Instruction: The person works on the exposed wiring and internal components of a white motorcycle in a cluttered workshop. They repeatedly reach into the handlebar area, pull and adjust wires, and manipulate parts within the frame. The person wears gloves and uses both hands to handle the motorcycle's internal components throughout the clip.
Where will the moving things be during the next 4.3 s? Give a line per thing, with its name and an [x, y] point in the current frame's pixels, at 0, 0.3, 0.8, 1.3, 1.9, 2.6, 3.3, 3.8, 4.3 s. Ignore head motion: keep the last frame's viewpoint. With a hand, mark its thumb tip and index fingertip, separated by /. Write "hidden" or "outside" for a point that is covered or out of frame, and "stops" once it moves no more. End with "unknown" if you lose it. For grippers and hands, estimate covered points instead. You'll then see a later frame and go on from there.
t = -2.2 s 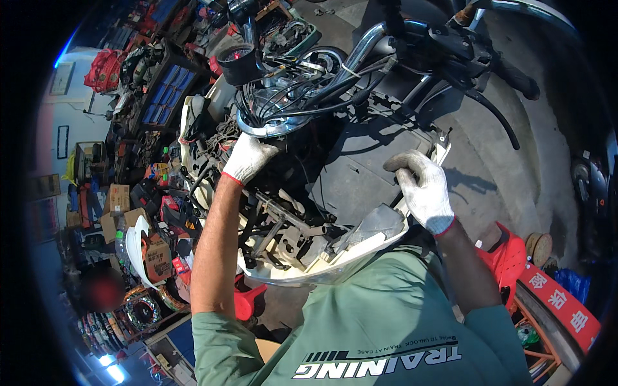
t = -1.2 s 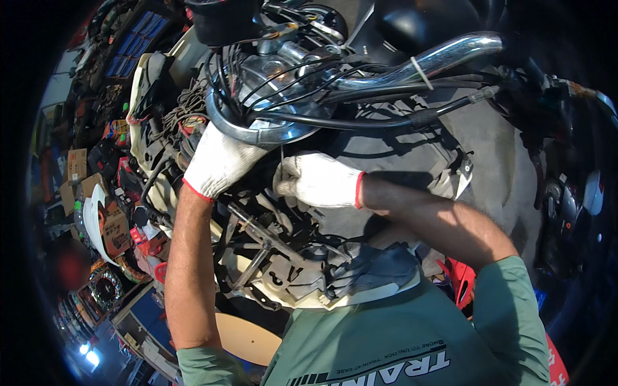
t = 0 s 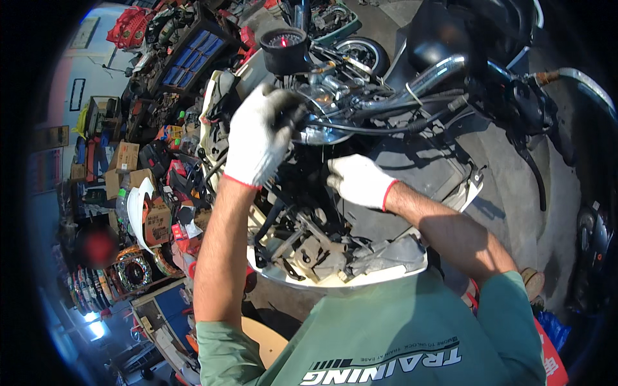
coiled black wire bundle: [333, 185] [333, 186] [327, 193] [334, 203] [360, 223] [357, 214] [350, 205] [349, 221] [342, 194]
left hand: [299, 111]/[295, 98] [287, 97]/[284, 88] [272, 107]/[272, 89] [228, 243]/[228, 229] [266, 255]/[266, 249] [257, 250]/[258, 245] [250, 243]/[252, 234] [255, 248]/[255, 237] [265, 248]/[265, 238]
right hand: [329, 180]/[336, 176] [330, 183]/[334, 182] [325, 190]/[326, 187] [339, 211]/[341, 208] [362, 231]/[359, 230] [358, 221]/[363, 222] [355, 206]/[356, 203] [358, 230]/[357, 231] [343, 193]/[337, 194]

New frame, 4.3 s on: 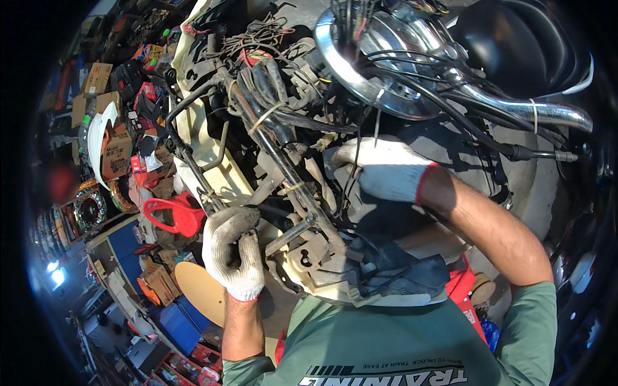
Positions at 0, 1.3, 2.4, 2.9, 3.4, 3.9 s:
left hand: [244, 232]/[247, 218] [199, 266]/[205, 266] [212, 257]/[220, 257] [212, 257]/[222, 256] [210, 255]/[221, 253] [207, 248]/[220, 244]
right hand: [355, 168]/[344, 165] [325, 189]/[333, 185] [340, 188]/[348, 184] [343, 190]/[351, 185] [346, 190]/[354, 185] [348, 192]/[355, 186]

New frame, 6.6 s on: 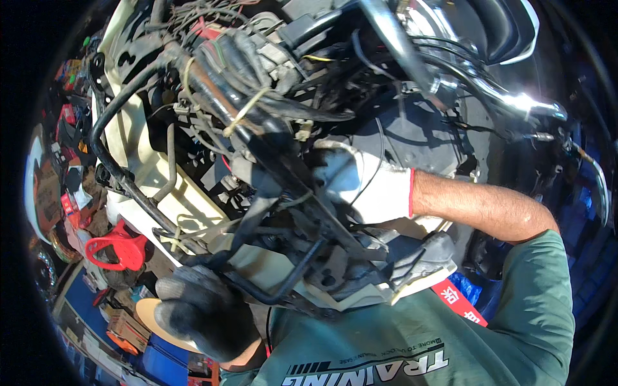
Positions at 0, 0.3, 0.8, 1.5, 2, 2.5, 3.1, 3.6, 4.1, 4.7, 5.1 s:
coiled black wire bundle: [372, 174] [323, 179] [307, 172] [371, 194] [431, 163] [417, 157] [411, 163] [426, 158] stops
left hand: [196, 302]/[205, 289] [181, 307]/[177, 279] [180, 276]/[167, 249] [182, 277]/[170, 252] [176, 278]/[165, 251] [175, 268]/[165, 243] [173, 265]/[165, 242] [187, 270]/[181, 251] [190, 260]/[186, 242] [180, 258]/[172, 236] [176, 259]/[169, 238]
right hand: [338, 204]/[334, 198] [339, 221]/[333, 216] [330, 204]/[329, 198] [398, 204]/[382, 181] [454, 169]/[454, 147] [466, 159]/[468, 139] [424, 171]/[420, 150] [444, 164]/[434, 149] [445, 158]/[440, 146] [479, 154]/[484, 138] [473, 153]/[479, 137]

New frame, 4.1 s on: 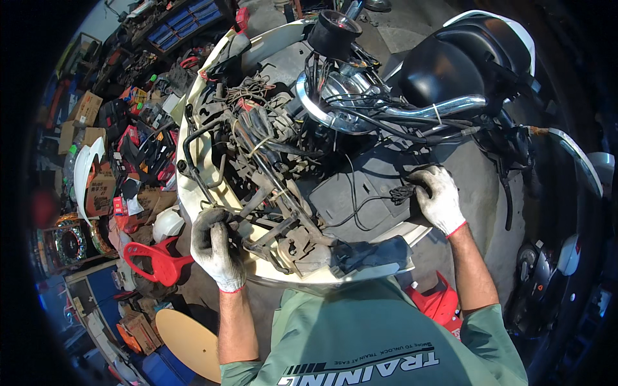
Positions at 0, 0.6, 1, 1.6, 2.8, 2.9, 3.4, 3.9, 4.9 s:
coiled black wire bundle: [403, 193] [404, 192] [404, 192] [404, 192] [399, 198] [398, 201] [410, 213] [417, 201] [417, 201]
left hand: [217, 225]/[219, 215] [212, 222]/[212, 209] [209, 221]/[209, 211] [214, 221]/[213, 211] [217, 224]/[216, 213] [216, 227]/[215, 217] [213, 231]/[208, 222] [221, 232]/[217, 225] [234, 230]/[236, 224]
right hand: [420, 188]/[414, 179] [461, 184]/[464, 168] [458, 185]/[460, 169] [452, 182]/[452, 171] [414, 200]/[403, 184] [409, 205]/[399, 188] [419, 198]/[413, 177] [366, 231]/[341, 217] [342, 236]/[335, 234]

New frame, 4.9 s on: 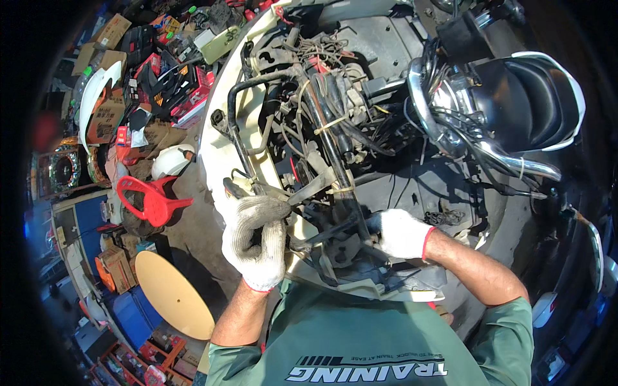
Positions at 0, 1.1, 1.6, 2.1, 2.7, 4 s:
left hand: [273, 216]/[279, 212] [381, 135]/[369, 82] [387, 127]/[393, 97] [412, 128]/[414, 114] [407, 115]/[407, 105] [386, 107]/[387, 84]
right hand: [375, 238]/[366, 233] [447, 198]/[437, 185] [424, 139]/[421, 129] [415, 138]/[409, 136] [422, 144]/[416, 140] [434, 149]/[427, 145]

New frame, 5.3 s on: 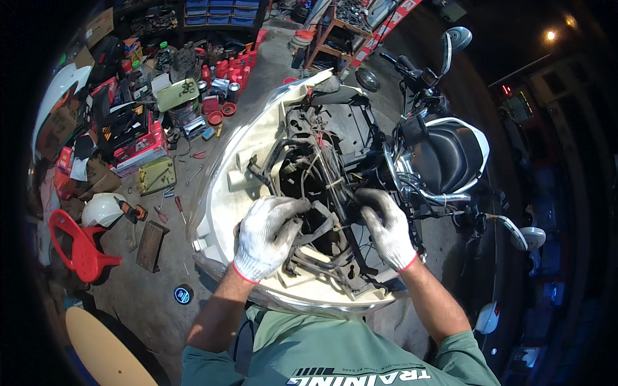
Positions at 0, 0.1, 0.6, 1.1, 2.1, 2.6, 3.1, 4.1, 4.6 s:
chrome motorcycle handlebar: [410, 169] [410, 169] [410, 169] [410, 169] [387, 167] [368, 155] [420, 176] [464, 212] [469, 211]
left hand: [296, 223]/[303, 206] [296, 225]/[302, 208] [299, 232]/[309, 214] [295, 238]/[304, 224] [279, 217]/[288, 207] [284, 181]/[290, 165] [353, 183]/[347, 147] [341, 159]/[351, 145] [348, 173]/[352, 156]
right hand: [366, 211]/[363, 193] [351, 186]/[352, 166] [326, 161]/[341, 151] [407, 243]/[403, 224] [466, 243]/[468, 230] [465, 240]/[472, 226] [477, 280]/[487, 262] [484, 295]/[500, 281] [488, 297]/[498, 280]

